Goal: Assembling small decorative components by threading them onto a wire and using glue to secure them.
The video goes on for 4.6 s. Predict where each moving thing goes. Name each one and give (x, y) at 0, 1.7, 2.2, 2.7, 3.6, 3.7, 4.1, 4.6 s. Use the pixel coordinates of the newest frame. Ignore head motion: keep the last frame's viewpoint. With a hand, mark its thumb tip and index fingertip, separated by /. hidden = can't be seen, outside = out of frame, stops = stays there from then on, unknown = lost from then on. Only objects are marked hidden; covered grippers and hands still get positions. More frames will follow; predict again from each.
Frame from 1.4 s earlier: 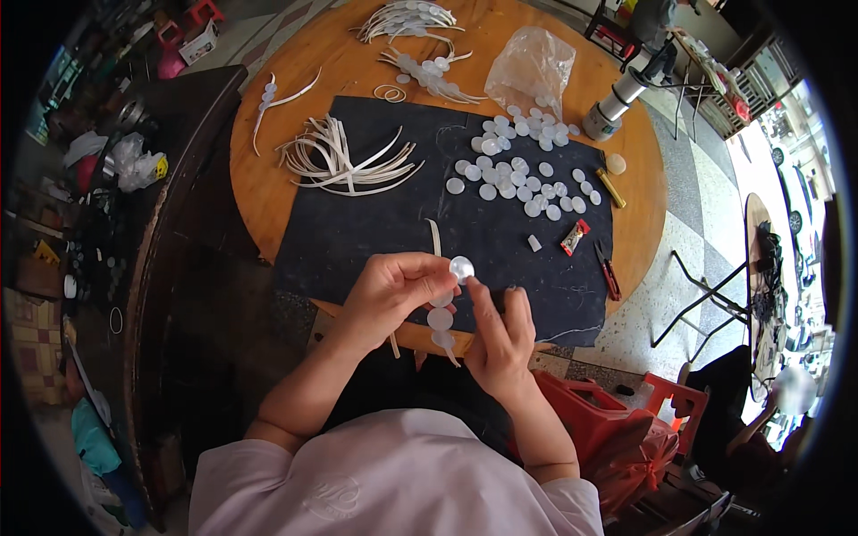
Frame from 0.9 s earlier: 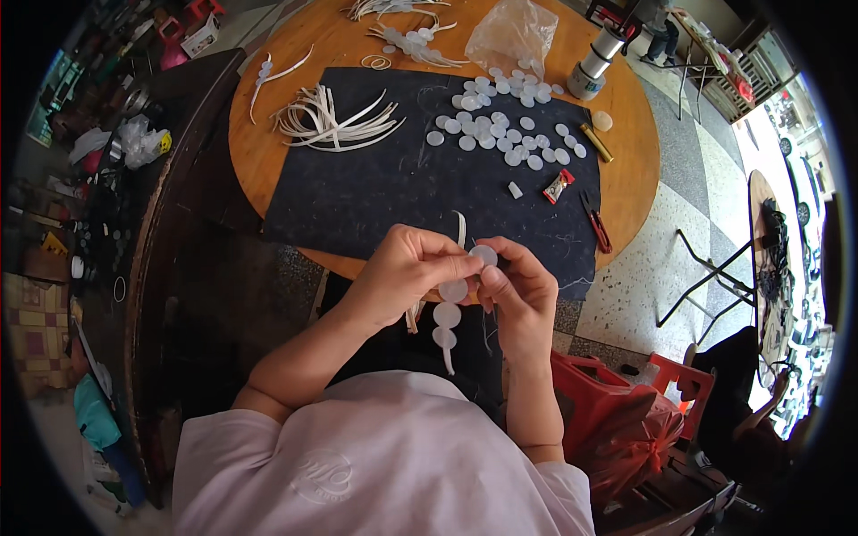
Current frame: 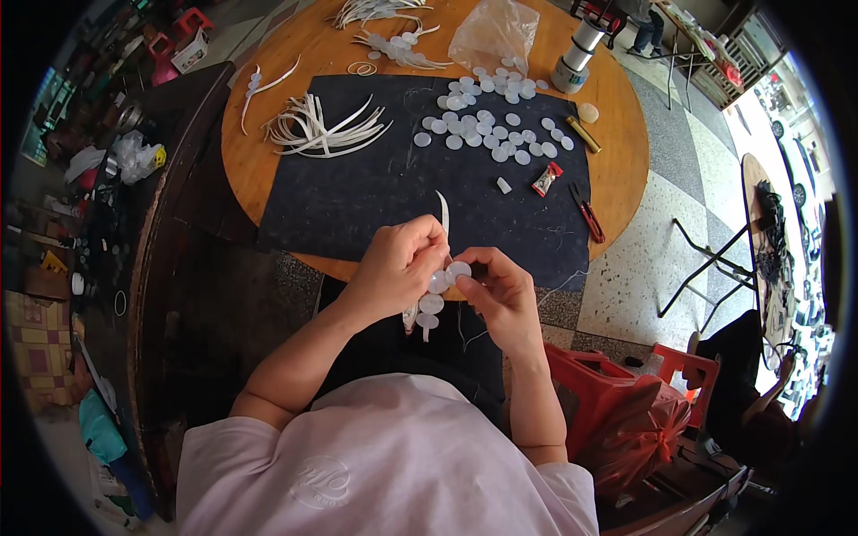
white strap with sewn-on discs: (436, 285) (138, 235) (333, 265) (376, 279) (379, 297) (375, 297) (375, 299) (383, 302)
translucent white disc: (459, 273) (150, 216) (366, 258) (410, 271) (388, 283) (381, 282) (377, 289) (385, 294)
needle with thin thread: (464, 328) (297, 263) (453, 341) (458, 345) (439, 253) (432, 250) (417, 243) (413, 246)
left hand: (441, 250)/(437, 257) (154, 211)/(155, 212) (370, 257)/(365, 260) (416, 273)/(409, 276) (386, 285)/(391, 275) (382, 279)/(380, 275) (379, 280)/(374, 283) (385, 292)/(385, 248)

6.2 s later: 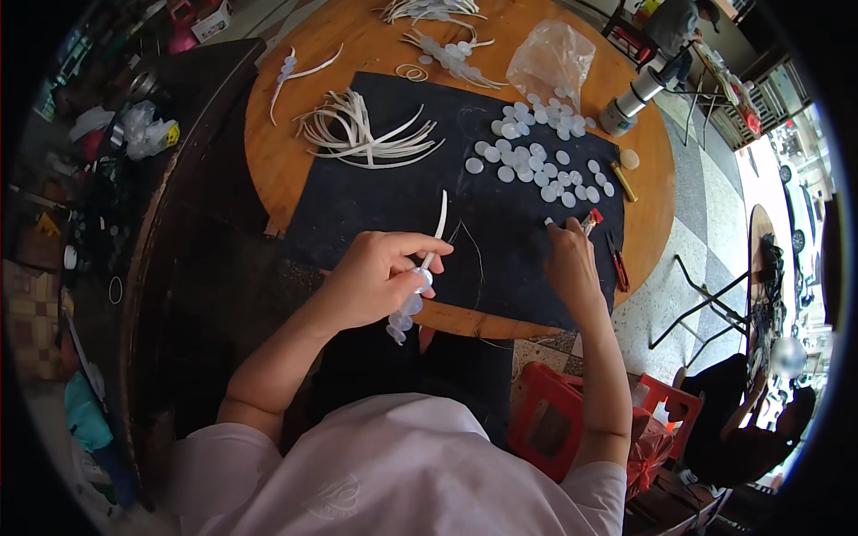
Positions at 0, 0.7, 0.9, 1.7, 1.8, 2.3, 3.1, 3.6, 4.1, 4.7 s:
white strap with sewn-on discs: (417, 288) (451, 312) (456, 319) (460, 307) (458, 306) (461, 298) (426, 300) (474, 383) (471, 366) (238, 185)
translucent white disc: (421, 279) (452, 310) (458, 317) hidden hidden hidden hidden hidden hidden hidden
needle with thin thread: (479, 265) (485, 273) (492, 276) (534, 294) (515, 292) (516, 270) (546, 392) (518, 437) (476, 433) (416, 220)
left hand: (414, 277)/(444, 254) (444, 305)/(484, 274) (451, 310)/(496, 283) (457, 339)/(499, 300) (461, 339)/(499, 297) (467, 324)/(503, 287) (438, 331)/(453, 325) (468, 408)/(485, 416) (457, 378)/(489, 397) (230, 154)/(251, 122)
right hand: (558, 251)/(553, 235) (482, 333)/(477, 325) (486, 339)/(481, 329) (467, 331)/(472, 324) (467, 325)/(474, 321) (467, 300)/(479, 295) (706, 368)/(704, 355) (487, 375)/(484, 375) (502, 330)/(488, 348) (689, 405)/(688, 385)

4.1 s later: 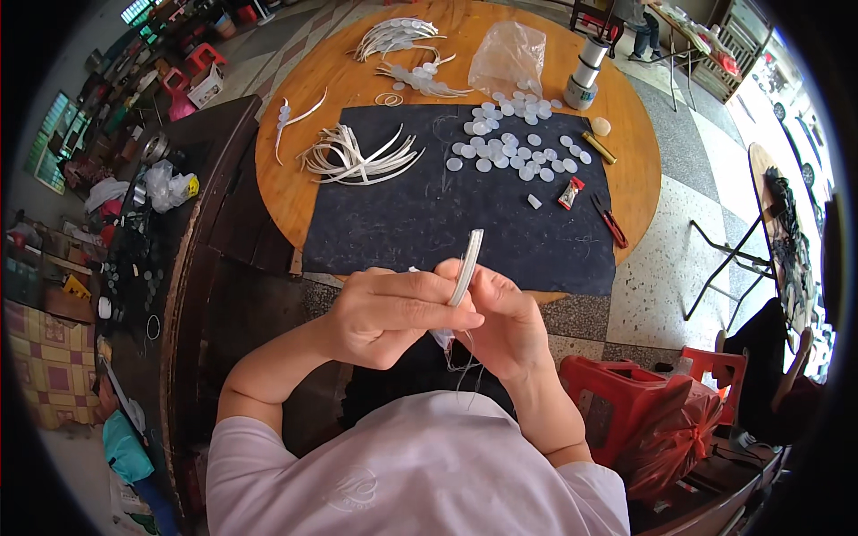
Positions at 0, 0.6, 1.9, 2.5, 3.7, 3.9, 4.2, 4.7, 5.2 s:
white strap with sewn-on discs: (452, 303) (256, 209) (448, 302) (415, 326) (450, 339) (456, 339) (460, 338) (468, 333) (443, 325)
translucent white disc: hidden hidden (445, 295) (421, 309) (454, 330) (461, 328) (465, 324) (475, 320) (453, 309)
needle with thin thread: (469, 370) (412, 217) (460, 367) (443, 311) (477, 306) (488, 307) (477, 316) (484, 308) (504, 352)
left hand: (443, 318)/(470, 326) (246, 184)/(260, 157) (442, 296)/(462, 244) (416, 313)/(440, 246) (450, 327)/(478, 273) (461, 327)/(486, 277) (458, 325)/(486, 281) (472, 318)/(498, 291) (438, 304)/(471, 271)
right hand: (474, 268)/(466, 286) (729, 356)/(723, 337) (502, 301)/(492, 295) (468, 339)/(452, 309) (469, 334)/(457, 316) (473, 332)/(465, 323) (475, 332)/(469, 325) (485, 319)/(483, 309) (540, 291)/(545, 270)

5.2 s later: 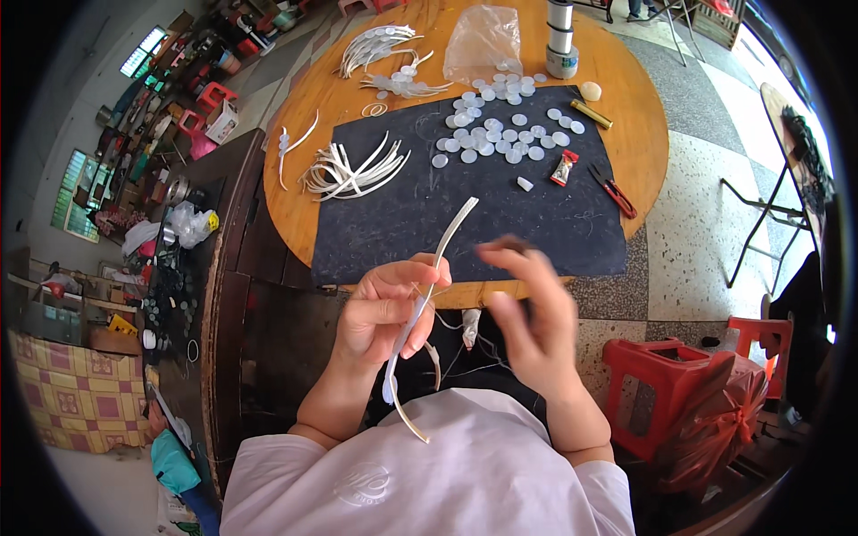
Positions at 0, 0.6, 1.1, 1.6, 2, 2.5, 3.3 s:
white strap with sewn-on discs: (409, 326) (276, 269) (284, 185) (562, 350) (582, 401) (596, 388) (605, 377)
translucent white disc: (418, 310) hidden hidden (574, 340) hidden hidden hidden
needle with thin thread: (476, 351) (483, 249) (599, 300) (612, 382) hidden hidden hidden
left hand: (405, 305)/(432, 271) (267, 249)/(282, 187) (271, 167)/(287, 139) (580, 336)/(605, 297) (590, 396)/(618, 363) (614, 381)/(634, 360) (609, 370)/(624, 360)
right hand: (514, 283)/(514, 261) (652, 274)/(643, 289) (727, 359)/(715, 366) (676, 370)/(691, 365) (600, 397)/(621, 388) (613, 370)/(627, 367) (646, 366)/(653, 363)

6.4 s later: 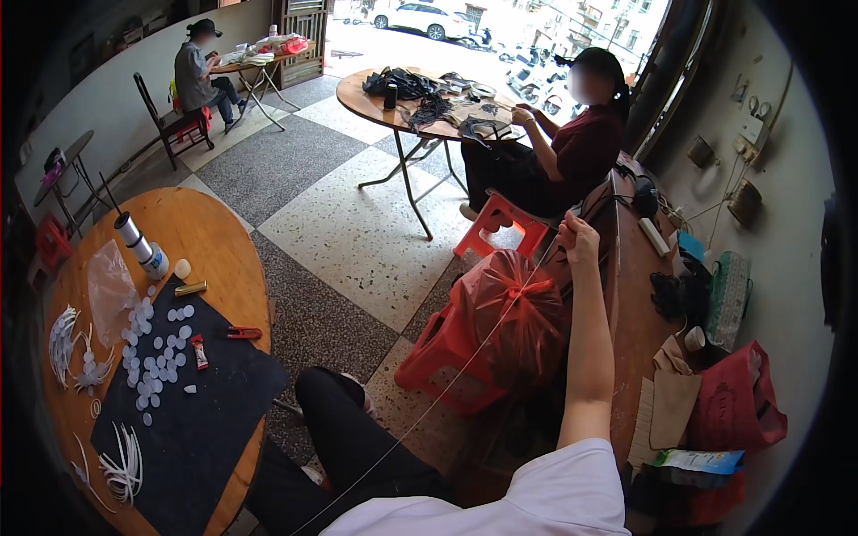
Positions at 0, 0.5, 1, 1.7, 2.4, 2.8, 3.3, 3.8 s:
white strap with sewn-on discs: hidden hidden hidden outside (186, 469) (180, 466) stops
needle with thin thread: (436, 402) (416, 430) (333, 522) (278, 514) (203, 449) (198, 449) stops
right hand: (570, 211)/(566, 213) (566, 212)/(561, 203) (556, 210)/(551, 206) (471, 214)/(470, 214) (177, 398)/(172, 393) (178, 399)/(171, 394) (177, 397)/(171, 393) (175, 393)/(165, 386)

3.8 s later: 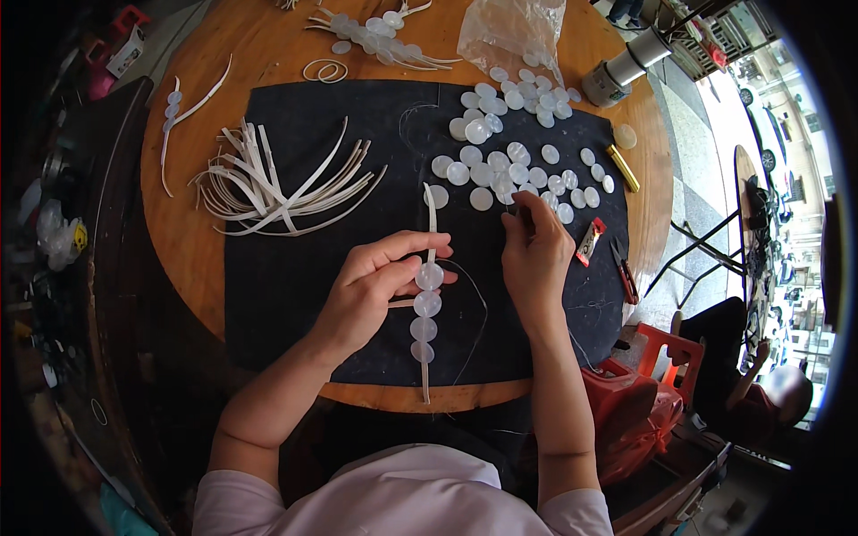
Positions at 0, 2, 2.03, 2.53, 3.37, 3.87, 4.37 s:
white strap with sewn-on discs: (428, 301) (438, 330) (438, 329) (422, 326) (503, 382) (224, 262) (341, 378)
translucent white disc: (429, 276) (438, 309) (437, 308) (424, 309) hidden hidden hidden
needle with thin thread: (485, 311) (559, 396) (558, 395) (549, 393) (504, 451) (492, 280) (511, 437)
translucent white disc: hidden (457, 294) (456, 293) (442, 290) (536, 348) hidden hidden
left hand: (415, 262)/(447, 241) (445, 284)/(454, 279) (444, 282)/(452, 279) (441, 279)/(437, 289) (536, 350)/(542, 347) (291, 238)/(276, 241) (429, 361)/(407, 360)
right hand: (514, 218)/(514, 198) (462, 303)/(464, 285) (461, 303)/(462, 288) (442, 308)/(445, 307) (565, 327)/(556, 322) (661, 392)/(664, 384) (711, 387)/(706, 377)

